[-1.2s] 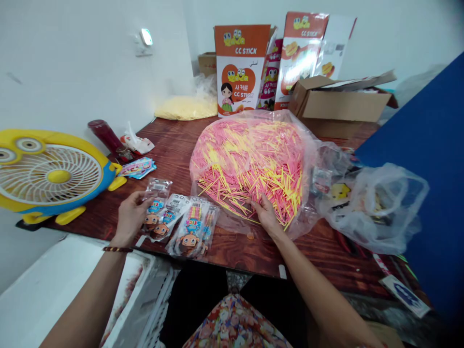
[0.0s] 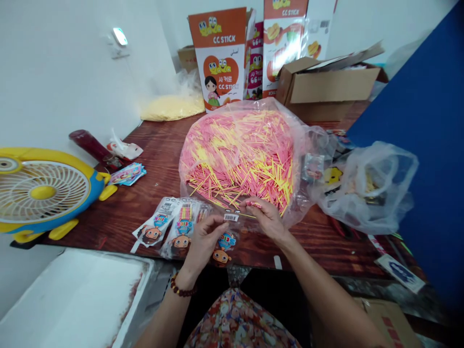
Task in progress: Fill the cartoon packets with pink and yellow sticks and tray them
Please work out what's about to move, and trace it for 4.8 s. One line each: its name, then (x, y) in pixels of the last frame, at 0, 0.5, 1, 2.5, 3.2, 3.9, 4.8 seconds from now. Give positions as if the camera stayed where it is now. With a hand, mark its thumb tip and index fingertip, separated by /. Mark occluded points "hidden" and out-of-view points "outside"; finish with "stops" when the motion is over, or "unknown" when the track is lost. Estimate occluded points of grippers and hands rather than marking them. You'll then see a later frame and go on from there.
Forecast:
clear cartoon packet: (226, 240) (222, 251) (223, 260) (226, 261) (226, 265) (227, 260) (224, 230)
bunch of pink and yellow sticks: (254, 205) (252, 214) (252, 218) (247, 212) (241, 222) (247, 216) (225, 224)
left hand: (228, 223)/(228, 225) (221, 230)/(222, 231) (222, 234)/(220, 236) (232, 234)/(229, 244) (237, 239)/(234, 253) (231, 239)/(235, 241) (221, 213)/(228, 212)
right hand: (247, 206)/(240, 207) (248, 216)/(240, 217) (247, 219)/(239, 221) (241, 215)/(236, 217) (238, 227)/(240, 233) (245, 208)/(237, 212) (240, 219)/(237, 219)

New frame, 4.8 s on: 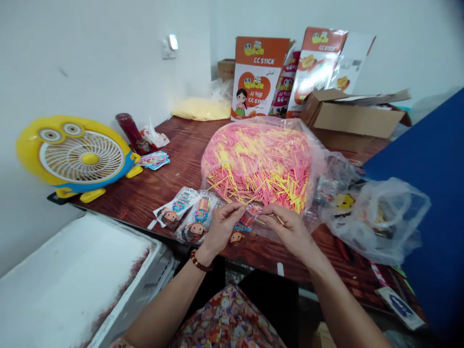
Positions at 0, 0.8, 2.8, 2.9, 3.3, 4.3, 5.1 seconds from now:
clear cartoon packet: (244, 223) (199, 215) (207, 226) (207, 228) hidden hidden hidden
stack of filled cartoon packets: (199, 218) (199, 218) (207, 229) (207, 230) (212, 220) (220, 218) (225, 223)
bunch of pink and yellow sticks: (246, 218) (200, 208) hidden hidden hidden hidden hidden
left hand: (244, 208)/(249, 209) (184, 197)/(190, 200) (208, 227)/(212, 212) (206, 229)/(209, 210) (208, 234)/(203, 205) (227, 229)/(213, 201) (222, 206)/(223, 200)
right hand: (261, 216)/(258, 216) (209, 194)/(212, 196) (210, 229)/(213, 213) (210, 232)/(214, 214) (208, 236)/(218, 212) unknown

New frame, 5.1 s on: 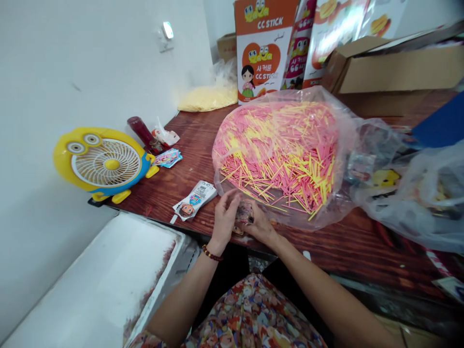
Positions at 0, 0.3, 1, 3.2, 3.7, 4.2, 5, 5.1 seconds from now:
stack of filled cartoon packets: (243, 214) (234, 207) (229, 209) outside hidden hidden (128, 342) (128, 343)
right hand: (237, 223)/(241, 202) (232, 221)/(237, 200) (233, 217)/(232, 198) (202, 237)/(192, 236) stops

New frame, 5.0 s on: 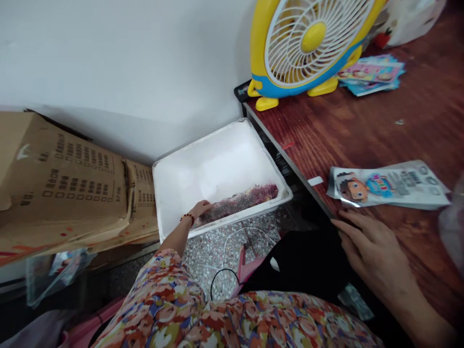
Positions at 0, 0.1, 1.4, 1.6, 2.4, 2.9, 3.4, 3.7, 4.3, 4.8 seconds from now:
stack of filled cartoon packets: (207, 215) (207, 215) (195, 221) (195, 221) hidden hidden hidden hidden hidden hidden
clear cartoon packet: hidden hidden hidden hidden (394, 184) (379, 180) (419, 202) outside outside outside
left hand: (214, 205)/(212, 208) (213, 208)/(211, 210) (202, 207)/(202, 215) (200, 209)/(198, 209) (406, 183)/(390, 169) (399, 168)/(393, 162) (453, 194)/(436, 190) outside outside outside
right hand: (342, 233)/(330, 221) (343, 234)/(331, 222) (343, 234)/(330, 222) (343, 234)/(329, 221) outside/(451, 301) (454, 314)/(432, 296) outside outside outside outside

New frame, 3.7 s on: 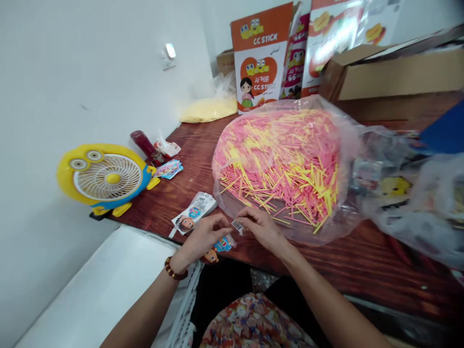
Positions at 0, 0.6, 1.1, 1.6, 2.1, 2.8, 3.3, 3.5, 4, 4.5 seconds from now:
clear cartoon packet: (223, 243) (238, 256) (248, 264) (245, 262) (249, 266) (249, 263) (253, 262) (253, 261) (257, 257) (279, 259)
bunch of pink and yellow sticks: hidden hidden hidden hidden (279, 177) (276, 202) (279, 205) (280, 205) (283, 206) (274, 230)
left hand: (232, 230)/(229, 233) (244, 240)/(241, 252) (248, 250)/(247, 263) (244, 249)/(245, 261) (248, 252)/(249, 264) (248, 252)/(249, 261) (252, 253)/(254, 261) (253, 252)/(254, 260) (253, 252)/(254, 257) (270, 254)/(277, 253)
right hand: (238, 219)/(236, 222) (261, 215)/(265, 225) (274, 180)/(279, 180) (277, 180)/(277, 180) (276, 179)/(277, 182) (272, 201)/(271, 200) (273, 205)/(273, 207) (274, 205)/(270, 207) (276, 208)/(272, 210) (272, 230)/(261, 229)

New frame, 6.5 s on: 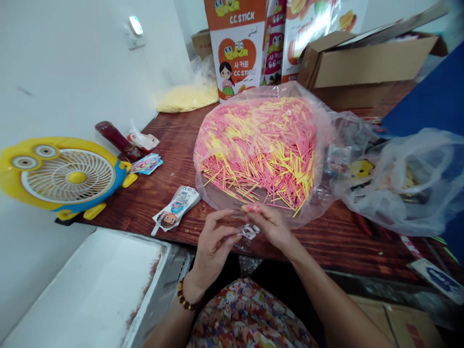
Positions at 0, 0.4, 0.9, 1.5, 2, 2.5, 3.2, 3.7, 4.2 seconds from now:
clear cartoon packet: (246, 237) (236, 237) (232, 227) (228, 209) (218, 209) (219, 212) stops
bunch of pink and yellow sticks: (251, 209) (256, 194) (242, 202) (231, 204) (220, 202) (220, 208) (220, 212) stops
left hand: (236, 236)/(241, 234) (234, 228)/(237, 233) (228, 221)/(231, 223) (221, 204)/(225, 201) (211, 195)/(217, 195) (219, 219)/(221, 207) (177, 200)/(172, 197) (179, 197)/(176, 195) (174, 195)/(172, 197)
right hand: (251, 212)/(245, 214) (256, 190)/(251, 189) (236, 203)/(227, 200) (242, 197)/(237, 197) (228, 187)/(229, 191) unknown

